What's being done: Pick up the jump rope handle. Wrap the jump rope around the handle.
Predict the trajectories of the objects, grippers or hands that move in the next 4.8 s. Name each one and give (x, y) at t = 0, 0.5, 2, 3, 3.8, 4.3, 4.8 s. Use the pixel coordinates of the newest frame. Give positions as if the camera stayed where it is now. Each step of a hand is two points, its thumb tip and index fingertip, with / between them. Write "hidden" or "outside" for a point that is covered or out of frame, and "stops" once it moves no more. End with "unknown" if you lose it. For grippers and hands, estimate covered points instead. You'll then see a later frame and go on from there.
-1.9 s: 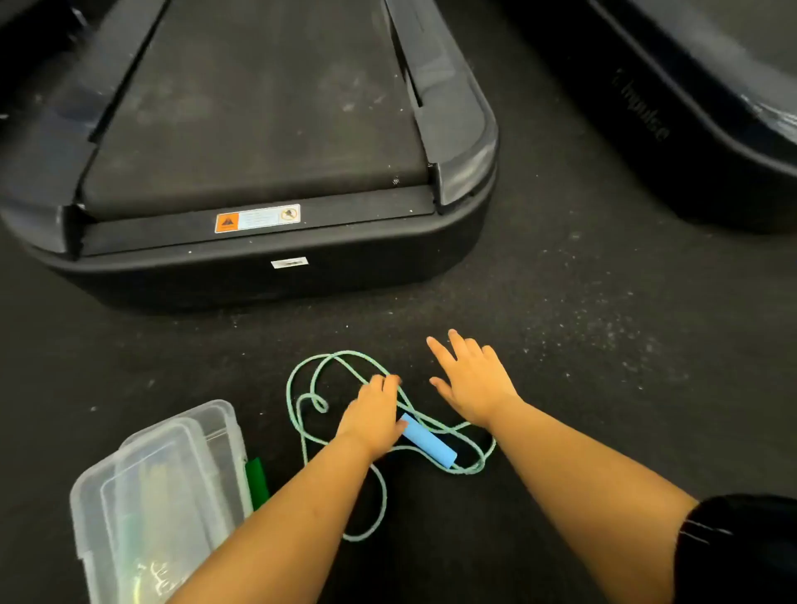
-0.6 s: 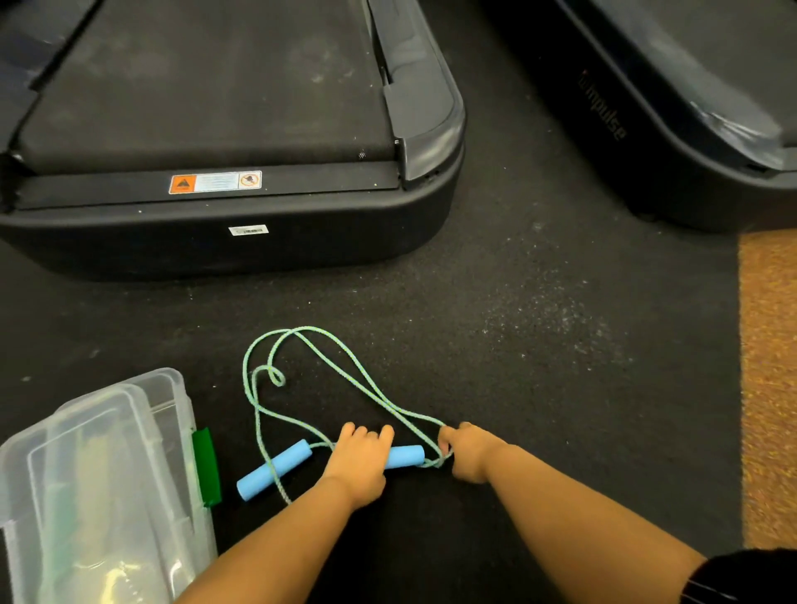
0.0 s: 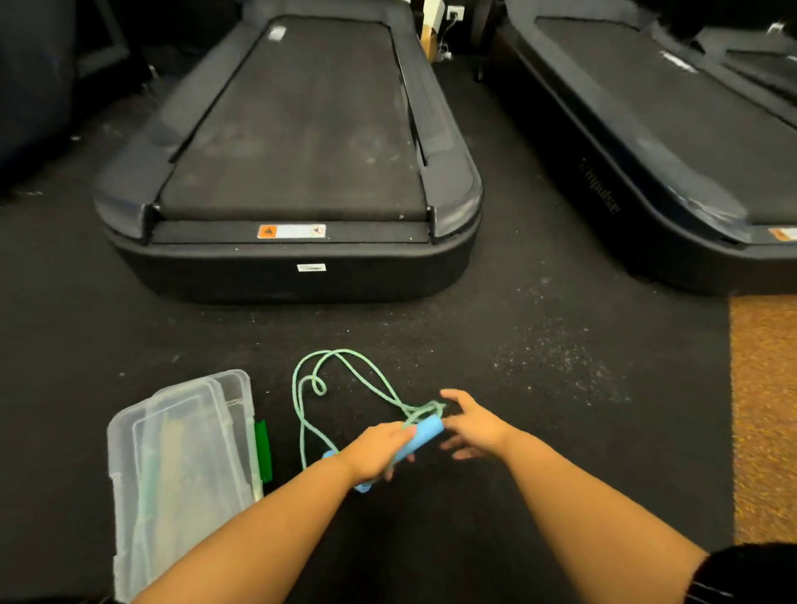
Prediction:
green jump rope with blue handles: (405, 430) (392, 466) outside outside outside (415, 492) (478, 584)
left hand: (412, 430)/(414, 447) (391, 490)/(401, 505) outside outside (238, 518)/(205, 579) (301, 516)/(343, 515) outside
right hand: (438, 420)/(437, 401) (403, 441)/(407, 439) outside outside/(222, 380) outside unknown

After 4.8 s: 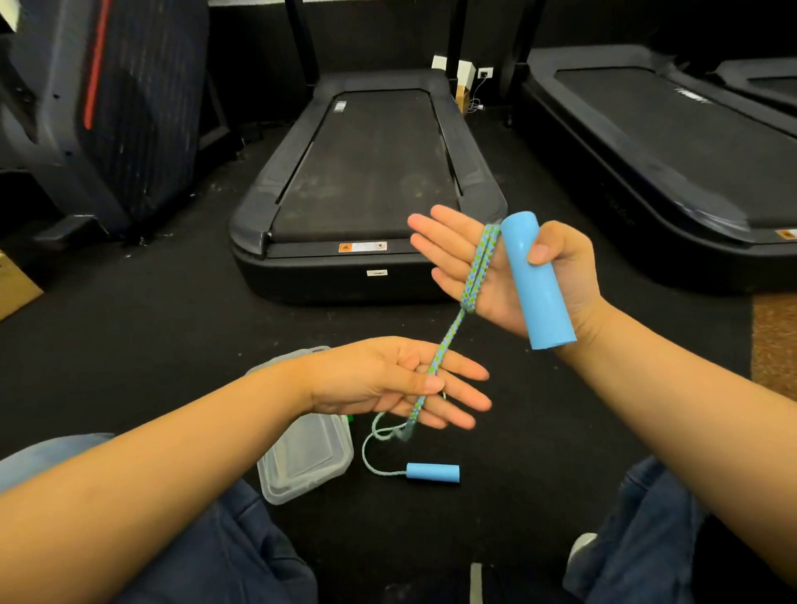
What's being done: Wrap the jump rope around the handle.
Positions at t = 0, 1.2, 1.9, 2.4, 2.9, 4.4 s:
green jump rope with blue handles: (477, 276) (448, 317) (472, 287) (448, 359) (454, 324) (451, 314)
left hand: (442, 387)/(484, 381) (424, 330)/(426, 366) (451, 368)/(453, 401) (411, 291)/(407, 323) (394, 301)/(413, 311) (416, 365)/(468, 367)
right hand: (506, 263)/(420, 227) (462, 334)/(364, 267) (494, 304)/(424, 243) (484, 391)/(400, 405) (462, 321)/(403, 321) (470, 348)/(410, 293)

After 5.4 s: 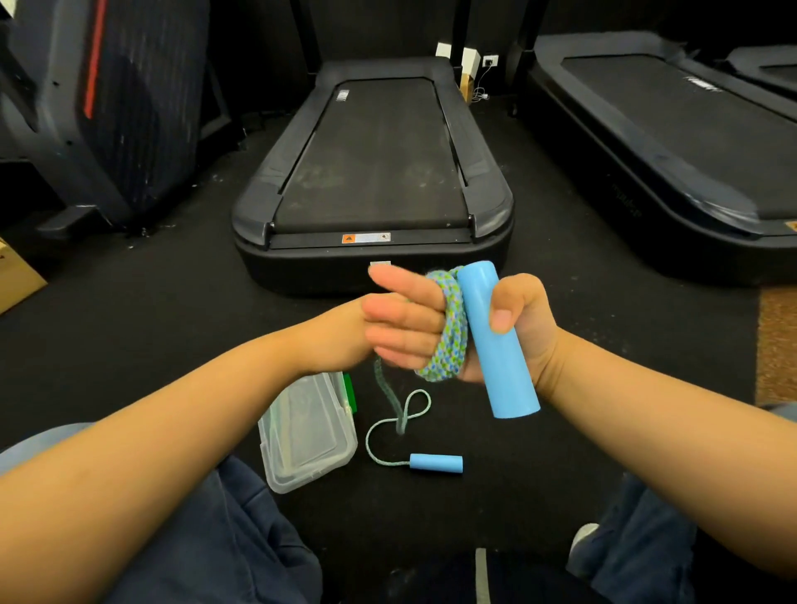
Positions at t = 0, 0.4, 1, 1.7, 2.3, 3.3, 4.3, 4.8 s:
green jump rope with blue handles: (458, 285) (458, 276) (512, 266) (456, 361) (461, 324) (476, 273) (456, 323) (460, 316)

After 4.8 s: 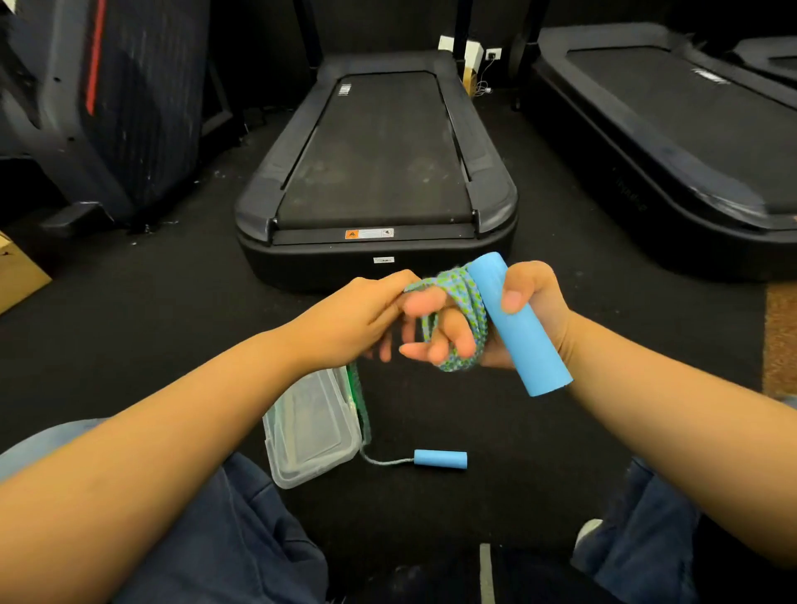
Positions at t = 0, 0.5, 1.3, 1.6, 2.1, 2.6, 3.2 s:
green jump rope with blue handles: (467, 311) (449, 274) (482, 253) (453, 287) (452, 342) (416, 316) (441, 271)
left hand: (422, 294)/(433, 317) (437, 318)/(451, 345) (456, 345)/(463, 371) (450, 336)/(456, 362) (423, 325)/(421, 345) (394, 335)/(408, 325) (444, 329)/(453, 354)
right hand: (485, 318)/(432, 330) (462, 264)/(389, 223) (504, 257)/(444, 208) (462, 342)/(411, 296) (472, 366)/(464, 387) (435, 377)/(346, 270) (484, 280)/(392, 227)

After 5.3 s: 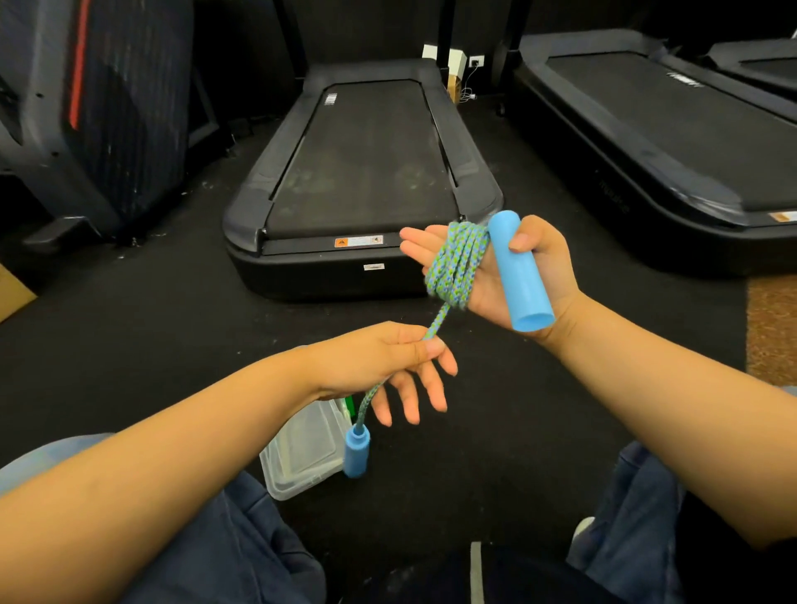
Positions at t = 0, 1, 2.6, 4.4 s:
green jump rope with blue handles: (457, 266) (450, 323) (449, 244) (437, 271)
left hand: (446, 343)/(454, 371) (432, 345)/(437, 369) (430, 278)/(436, 299) (396, 260)/(421, 295)
right hand: (478, 255)/(418, 236) (467, 366)/(470, 359) (470, 247)/(421, 199) (461, 261)/(391, 243)

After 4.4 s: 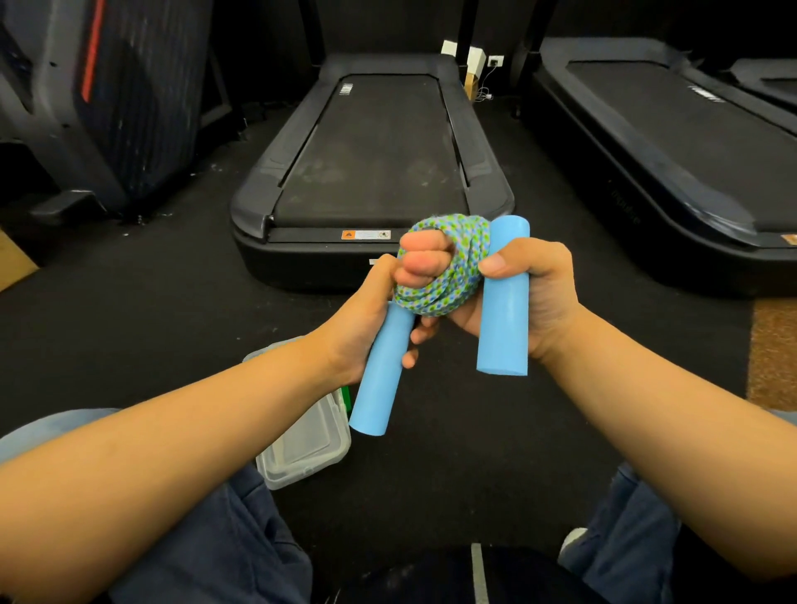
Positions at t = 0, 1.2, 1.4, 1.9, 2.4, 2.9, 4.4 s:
green jump rope with blue handles: (451, 271) (420, 271) (420, 275) (418, 273) (417, 285) (402, 308) (420, 330)
left hand: (408, 257)/(430, 294) (412, 264)/(416, 281) (407, 271)/(416, 286) (407, 270)/(409, 282) (417, 253)/(413, 293) (393, 259)/(391, 292) (408, 293)/(412, 293)
right hand: (479, 263)/(408, 240) (427, 283)/(415, 279) (426, 289)/(425, 283) (430, 275)/(437, 273) (430, 293)/(420, 274) (409, 321)/(415, 315) (412, 285)/(417, 302)

